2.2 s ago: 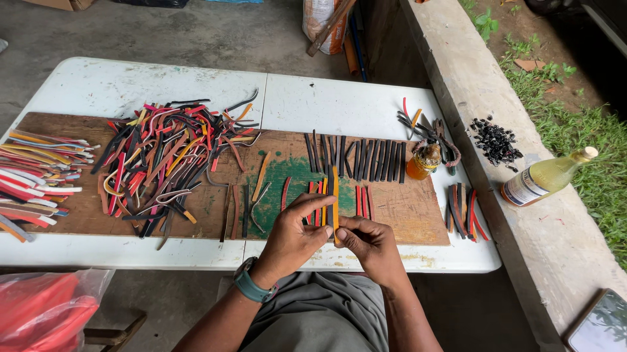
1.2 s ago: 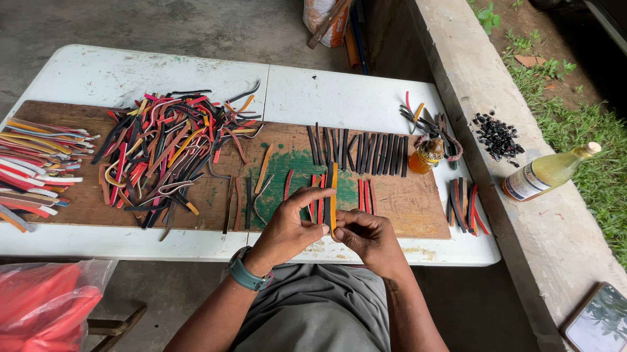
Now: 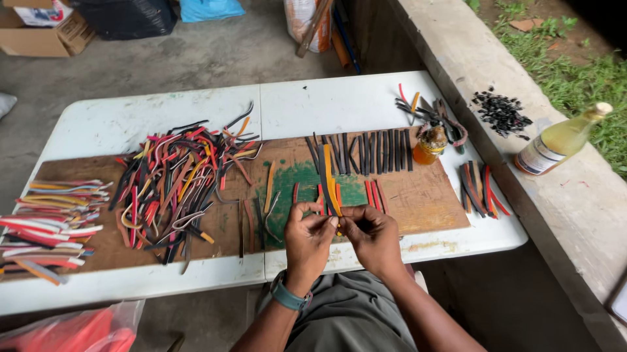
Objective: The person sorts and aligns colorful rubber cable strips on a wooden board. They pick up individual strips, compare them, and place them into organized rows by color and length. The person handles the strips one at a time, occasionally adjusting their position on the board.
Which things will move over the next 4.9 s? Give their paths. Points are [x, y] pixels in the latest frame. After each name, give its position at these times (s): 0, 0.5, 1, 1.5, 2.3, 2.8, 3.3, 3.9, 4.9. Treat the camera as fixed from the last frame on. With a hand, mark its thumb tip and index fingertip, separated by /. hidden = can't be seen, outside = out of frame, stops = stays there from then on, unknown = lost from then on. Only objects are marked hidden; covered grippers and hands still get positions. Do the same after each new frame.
yellow rubber strip: [331, 183] [353, 207] [357, 191] [357, 211] [354, 234] [352, 252] hidden hidden [458, 189]
black rubber strip: [324, 183] [345, 194] [352, 189] [351, 210] [348, 234] [347, 252] hidden hidden [454, 192]
left hand: [337, 218]/[322, 204] [343, 224]/[330, 202] [344, 219]/[340, 208] [347, 220]/[344, 211] [345, 221]/[343, 218] [345, 223]/[341, 223] [372, 229]/[369, 222] [303, 240]/[300, 229] [282, 238]/[277, 227]
right hand: [344, 220]/[344, 214] [350, 224]/[347, 222] [350, 225]/[354, 227] [355, 224]/[358, 225] [354, 224]/[356, 228] [352, 229]/[351, 232] [391, 222]/[388, 220] [485, 168]/[484, 163] [472, 194]/[475, 187]

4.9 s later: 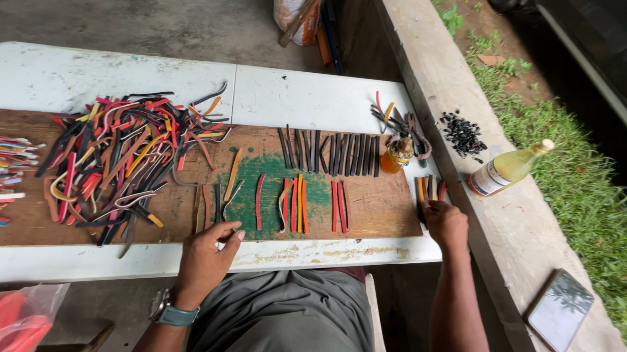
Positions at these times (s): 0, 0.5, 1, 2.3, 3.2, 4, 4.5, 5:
pinkish-brown rubber strip: [346, 204] [339, 208] [402, 204] [332, 217] [350, 209] [356, 213] [340, 219] [296, 220]
black rubber strip: [284, 148] [284, 148] [284, 148] [284, 148] [281, 152] [279, 152] [277, 225] [290, 235]
left hand: [241, 235]/[237, 223] [212, 239]/[208, 227] [204, 204]/[199, 195] [212, 194]/[203, 191] [276, 144]/[273, 136] [272, 131]/[272, 121] [277, 203]/[279, 193] [294, 232]/[300, 209]
right hand: [428, 209]/[432, 203] [342, 192]/[344, 183] [427, 182]/[431, 177] [338, 237]/[333, 234] [348, 235]/[343, 232] [348, 234]/[343, 230] [338, 233]/[328, 230] [309, 244]/[305, 232]

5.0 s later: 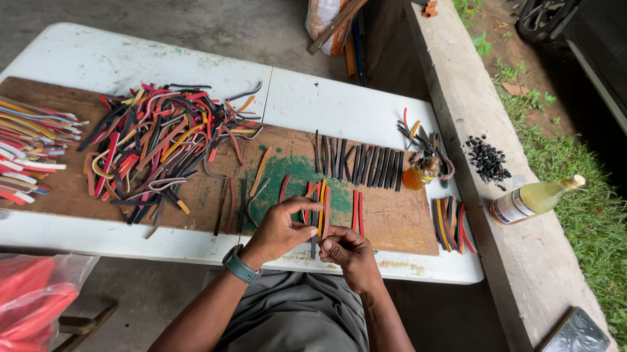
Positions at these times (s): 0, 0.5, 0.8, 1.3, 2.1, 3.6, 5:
pinkish-brown rubber strip: [327, 215] [323, 215] [330, 214] [330, 215] [331, 213] [334, 211] [321, 227]
black rubber strip: [315, 231] [314, 221] [317, 216] [318, 216] [317, 212] [330, 210] [319, 227]
left hand: [315, 229]/[324, 208] [311, 234]/[320, 203] [314, 240]/[321, 195] [314, 240]/[319, 194] [313, 239]/[317, 191] [318, 241]/[313, 215] [312, 232]/[313, 213]

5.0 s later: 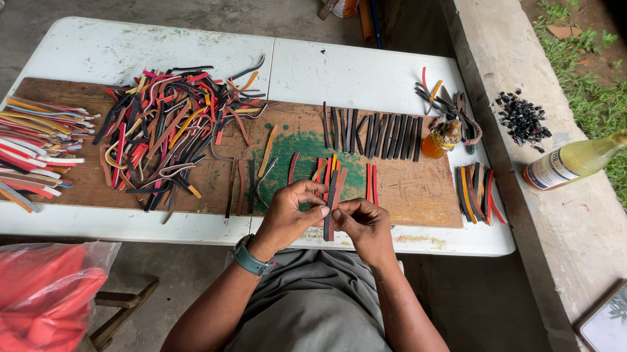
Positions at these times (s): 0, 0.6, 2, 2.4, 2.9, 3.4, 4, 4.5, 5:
pinkish-brown rubber strip: [336, 203] [355, 201] [336, 223] [340, 233] [339, 230] [342, 229] [347, 233] [362, 232] [406, 217]
black rubber strip: [330, 204] [349, 200] [330, 222] [335, 233] [333, 230] [337, 229] [341, 233] [356, 231] [403, 216]
left hand: [326, 210]/[327, 190] [334, 196]/[330, 188] [329, 191]/[332, 181] [328, 196]/[321, 184] [332, 198]/[325, 184] [334, 198]/[331, 180] [337, 199]/[337, 183] [342, 204]/[339, 182] [357, 249]/[357, 237]
right hand: [337, 214]/[337, 212] [344, 203]/[343, 197] [337, 209]/[338, 204] [344, 202]/[343, 198] [342, 204]/[341, 201] [346, 202]/[345, 200] [343, 202]/[344, 202] [354, 195]/[356, 198] [507, 172]/[506, 176]

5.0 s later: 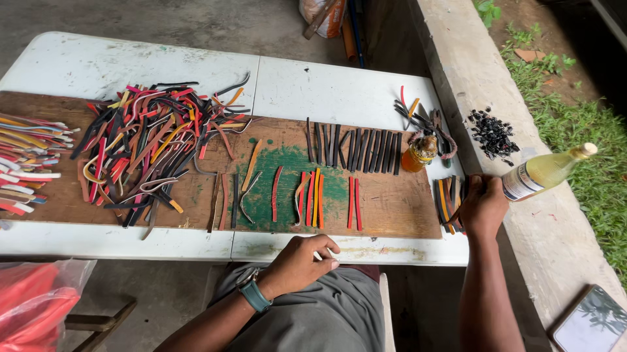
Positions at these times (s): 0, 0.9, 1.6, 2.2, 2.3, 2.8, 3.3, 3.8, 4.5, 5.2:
pinkish-brown rubber strip: [377, 230] [453, 200] stops
black rubber strip: [375, 230] [456, 200] stops
black rubber strip: [235, 201] [235, 201] [235, 201] [266, 201] [266, 204] [219, 199] [183, 199] [333, 223] [383, 201] [393, 194]
curved gray-white rubber strip: [243, 198] [243, 198] [243, 198] [277, 238] [283, 278] [280, 282] [256, 198] [257, 187] stops
left hand: [334, 264]/[334, 252] [261, 149]/[257, 144] [244, 191]/[240, 179] [239, 183]/[236, 172] [240, 183]/[236, 172] [216, 182]/[209, 167] [166, 191]/[157, 181] [307, 225]/[303, 222] [265, 201]/[262, 195] [312, 193]/[314, 191]
right hand: [473, 182]/[474, 186] [440, 202]/[442, 197] [376, 219]/[376, 212] [341, 227]/[344, 216] [298, 241]/[311, 206] [298, 271]/[287, 264] [275, 205]/[264, 179] [320, 221]/[313, 216] [362, 217]/[363, 197] [377, 213]/[378, 193]

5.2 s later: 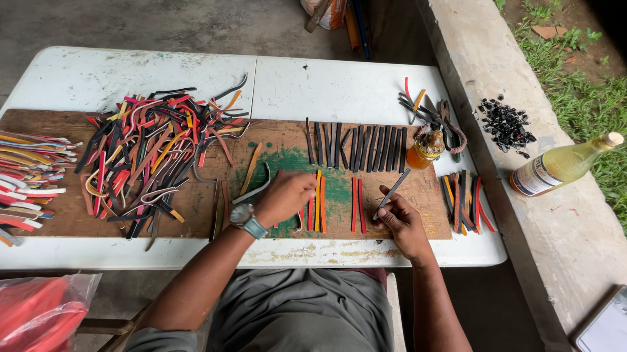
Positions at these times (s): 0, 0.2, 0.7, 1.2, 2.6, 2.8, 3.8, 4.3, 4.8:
black rubber strip: [392, 193] [393, 192] [394, 193] [400, 190] [345, 199] [345, 200] [335, 198] [333, 200] [324, 207]
orange rubber strip: [323, 204] [323, 204] [326, 199] [331, 204] [307, 196] [309, 197] [311, 201] [316, 202] [309, 212]
left hand: [313, 192]/[315, 190] [320, 211]/[327, 212] [329, 217]/[326, 221] [297, 196]/[297, 191] [319, 235]/[325, 207] [319, 235]/[325, 208] [315, 228]/[307, 199] [315, 231]/[307, 205] [315, 225]/[313, 202]
right hand: [382, 210]/[383, 190] [382, 210]/[384, 190] [382, 209]/[383, 189] [386, 207]/[387, 186] [336, 235]/[335, 211] [335, 235]/[334, 210] [329, 235]/[329, 229] [326, 237]/[328, 232] [323, 238]/[324, 237]

